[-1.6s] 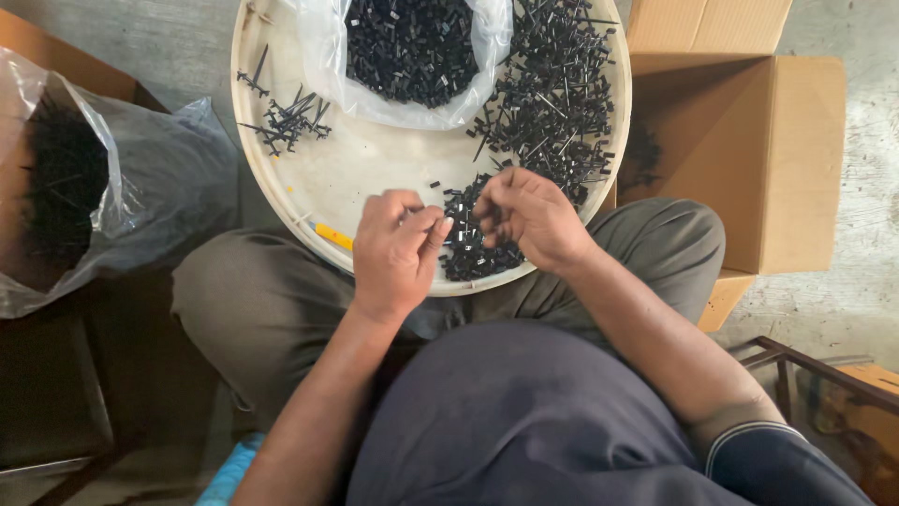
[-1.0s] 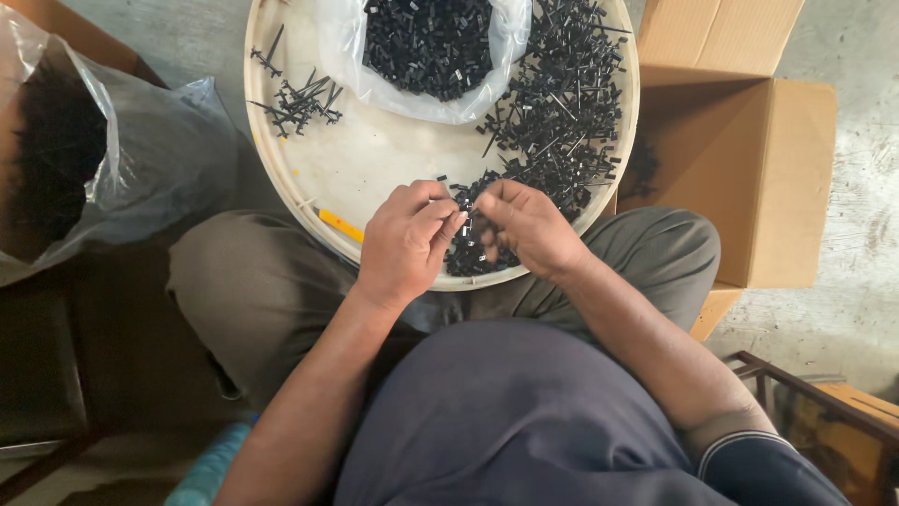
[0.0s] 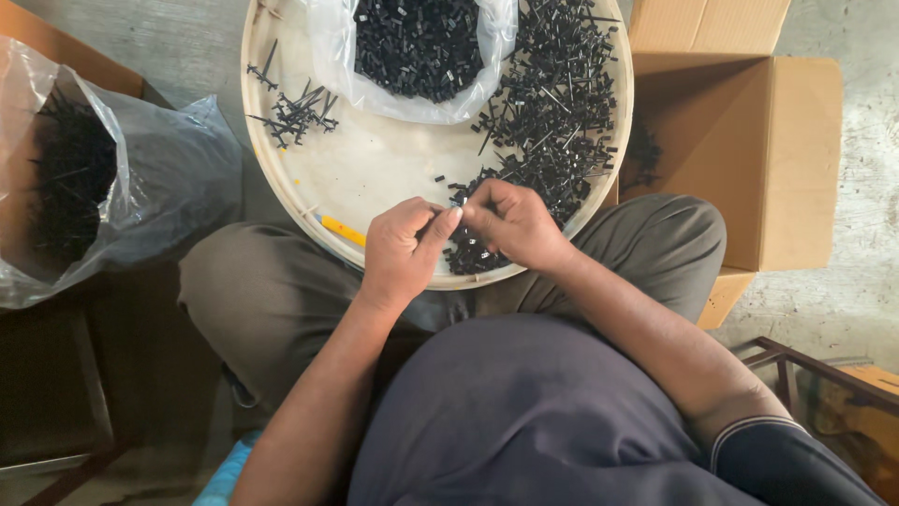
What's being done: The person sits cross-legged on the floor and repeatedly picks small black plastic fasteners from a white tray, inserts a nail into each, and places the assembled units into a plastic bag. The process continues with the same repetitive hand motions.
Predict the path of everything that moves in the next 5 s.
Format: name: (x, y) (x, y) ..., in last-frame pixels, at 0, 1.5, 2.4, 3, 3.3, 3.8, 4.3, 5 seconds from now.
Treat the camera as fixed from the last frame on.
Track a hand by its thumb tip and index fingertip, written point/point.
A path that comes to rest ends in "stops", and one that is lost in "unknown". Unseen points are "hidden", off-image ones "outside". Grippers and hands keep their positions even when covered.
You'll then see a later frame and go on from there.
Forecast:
black plastic stem with clips: (452, 211) hidden (456, 214) (468, 209) (474, 219) (465, 216) (430, 203) hidden
left hand: (458, 213)/(445, 224) (445, 205)/(421, 227) (462, 221)/(457, 215) (459, 213)/(454, 211) (474, 226)/(465, 223) (461, 219)/(452, 216) (443, 201)/(433, 217) (465, 217)/(444, 227)
right hand: (463, 212)/(468, 220) (504, 222)/(516, 219) (489, 203)/(478, 195) (484, 217)/(481, 203) (486, 193)/(492, 206) (470, 220)/(476, 228) (503, 202)/(490, 198) (491, 203)/(489, 218)

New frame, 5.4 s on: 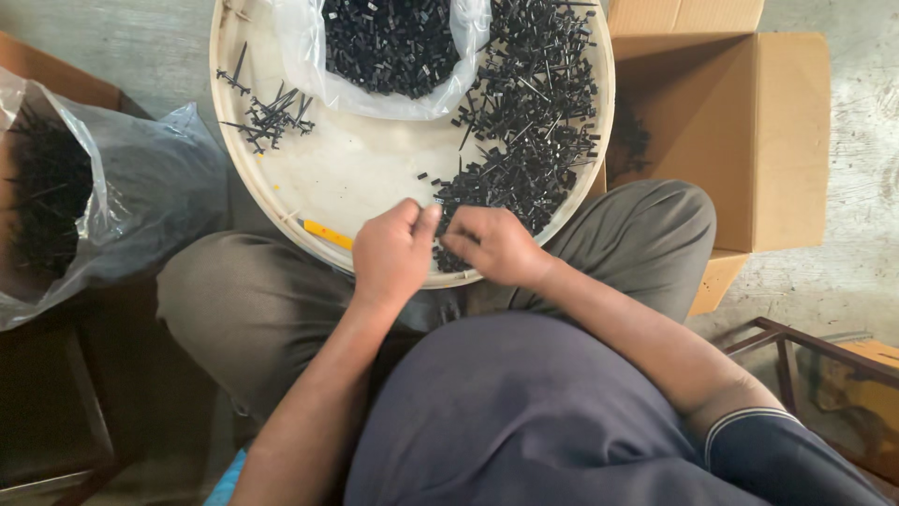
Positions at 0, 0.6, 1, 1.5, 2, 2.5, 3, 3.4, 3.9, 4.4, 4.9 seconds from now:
black plastic stem with clips: hidden (406, 221) (445, 169) (477, 216) (457, 222) (445, 219) (429, 220) (426, 235) (461, 222) (453, 231) (333, 205)
left hand: (434, 208)/(416, 229) (415, 181)/(400, 203) (459, 173)/(447, 178) (480, 223)/(471, 223) (470, 219)/(460, 217) (444, 215)/(438, 223) (432, 210)/(441, 215) (448, 229)/(449, 225) (465, 234)/(459, 228) (453, 233)/(445, 228) (329, 180)/(337, 182)
right hand: (449, 241)/(455, 238) (541, 203)/(535, 226) (494, 232)/(494, 247) (487, 225)/(479, 210) (498, 203)/(488, 215) (462, 239)/(475, 236) (487, 203)/(473, 211) (490, 189)/(466, 202) (465, 206)/(472, 224) (455, 240)/(462, 255) (502, 234)/(501, 243)

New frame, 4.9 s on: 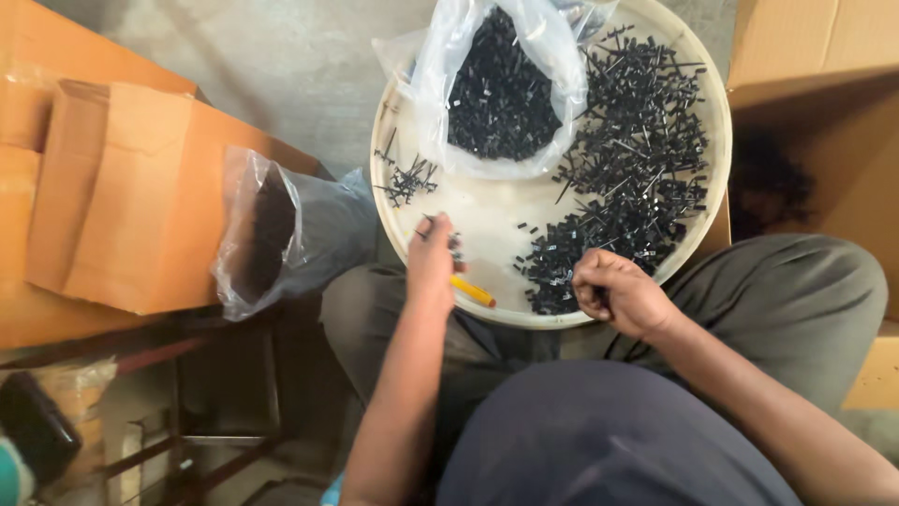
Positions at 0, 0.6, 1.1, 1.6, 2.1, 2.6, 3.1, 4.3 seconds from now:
black plastic stem with clips: (444, 239) (398, 163) hidden hidden hidden hidden hidden hidden
black plastic stem with clips: hidden hidden hidden (503, 236) (522, 242) (534, 272) (534, 268) (511, 254)
left hand: (443, 220)/(449, 221) (428, 156)/(381, 128) (610, 252)/(595, 233) (511, 245)/(509, 234) (536, 263)/(541, 247) (555, 285)/(525, 246) (542, 274)/(533, 273) (523, 243)/(516, 264)
right hand: (583, 271)/(583, 280) (543, 278)/(547, 303) (524, 307)/(517, 281) (527, 294)/(524, 297) (562, 248)/(554, 270) (558, 261)/(562, 279) (549, 270)/(550, 273) (554, 271)/(564, 269)

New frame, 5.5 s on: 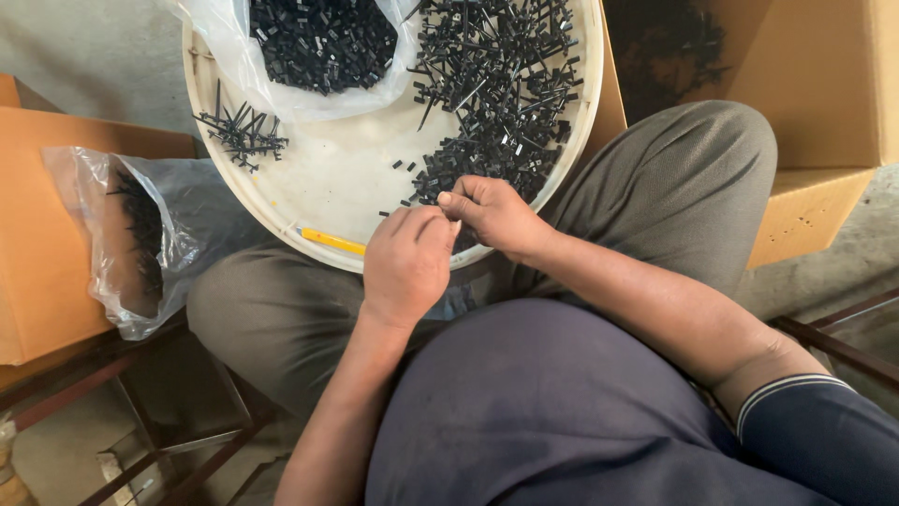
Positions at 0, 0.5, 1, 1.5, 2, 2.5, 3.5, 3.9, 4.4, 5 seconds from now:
black plastic stem with clips: (448, 212) (434, 207) (355, 224) (364, 239) hidden hidden (418, 209) (416, 201) (429, 222) (437, 222)
left hand: (458, 226)/(445, 231) (431, 207)/(419, 213) (306, 190)/(314, 197) (375, 247)/(351, 230) (461, 226)/(462, 227) (443, 225)/(416, 196) (428, 206)/(418, 204) (422, 203)/(418, 219) (414, 219)/(418, 214) (429, 214)/(426, 212)
right hand: (444, 197)/(453, 217) (449, 196)/(452, 216) (469, 178)/(480, 190) (481, 169)/(479, 186) (464, 198)/(470, 215) (475, 171)/(479, 183) (468, 202)/(463, 211) (444, 227)/(461, 226) (469, 196)/(458, 203) (445, 234)/(442, 215)

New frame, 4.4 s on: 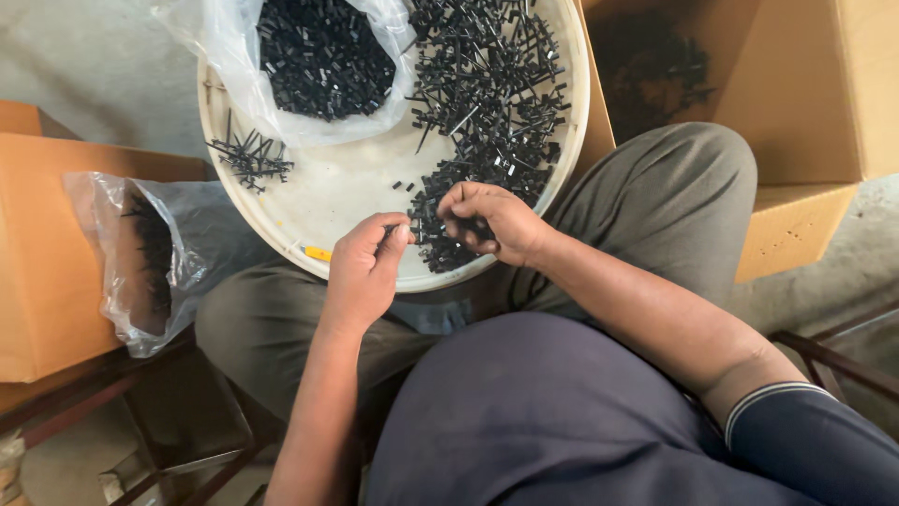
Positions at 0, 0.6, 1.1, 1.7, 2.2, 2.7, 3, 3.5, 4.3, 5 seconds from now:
black plastic stem with clips: (419, 231) (427, 230) (445, 228) (436, 228) (322, 174) (226, 128) (236, 117) (251, 104) stops
left hand: (404, 227)/(408, 222) (419, 223)/(416, 221) (445, 238)/(438, 231) (440, 230)/(432, 229) (450, 226)/(439, 237) (232, 131)/(249, 139) (245, 117)/(225, 115) (480, 175)/(468, 143) (419, 219)/(423, 216) (407, 210)/(409, 210)
right hand: (459, 206)/(448, 213) (435, 243)/(432, 225) (439, 207)/(454, 219) (457, 191)/(463, 214) (460, 238)/(482, 246) (488, 192)/(497, 200) (489, 220)/(492, 227) (525, 204)/(519, 223) (494, 188)/(489, 207) (466, 174)/(477, 191)

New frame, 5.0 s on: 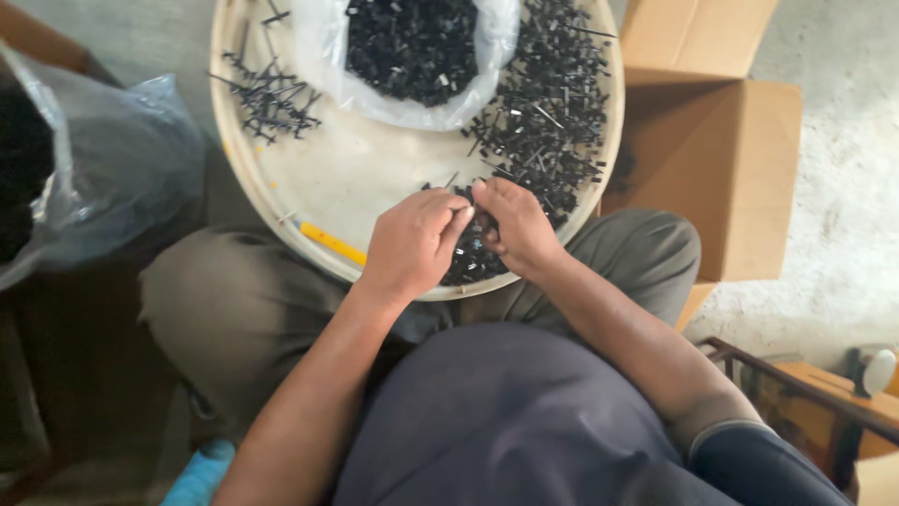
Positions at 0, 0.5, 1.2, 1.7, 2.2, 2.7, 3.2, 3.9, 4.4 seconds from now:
black plastic stem with clips: (473, 209) (462, 200) (460, 207) (461, 201) (423, 198) (384, 185) (394, 189) hidden hidden
left hand: (466, 208)/(460, 208) (457, 199)/(448, 208) (460, 199)/(441, 220) (465, 204)/(444, 216) (425, 181)/(415, 210) (395, 164)/(393, 169) (427, 175)/(411, 169) (453, 201)/(445, 203) (457, 202)/(448, 202)
right hand: (483, 189)/(486, 208) (464, 218)/(472, 230) (488, 203)/(477, 205) (496, 185)/(493, 206) (460, 240)/(474, 239) (480, 198)/(483, 201) (456, 225)/(462, 214) (480, 203)/(473, 196) (490, 193)/(486, 208)

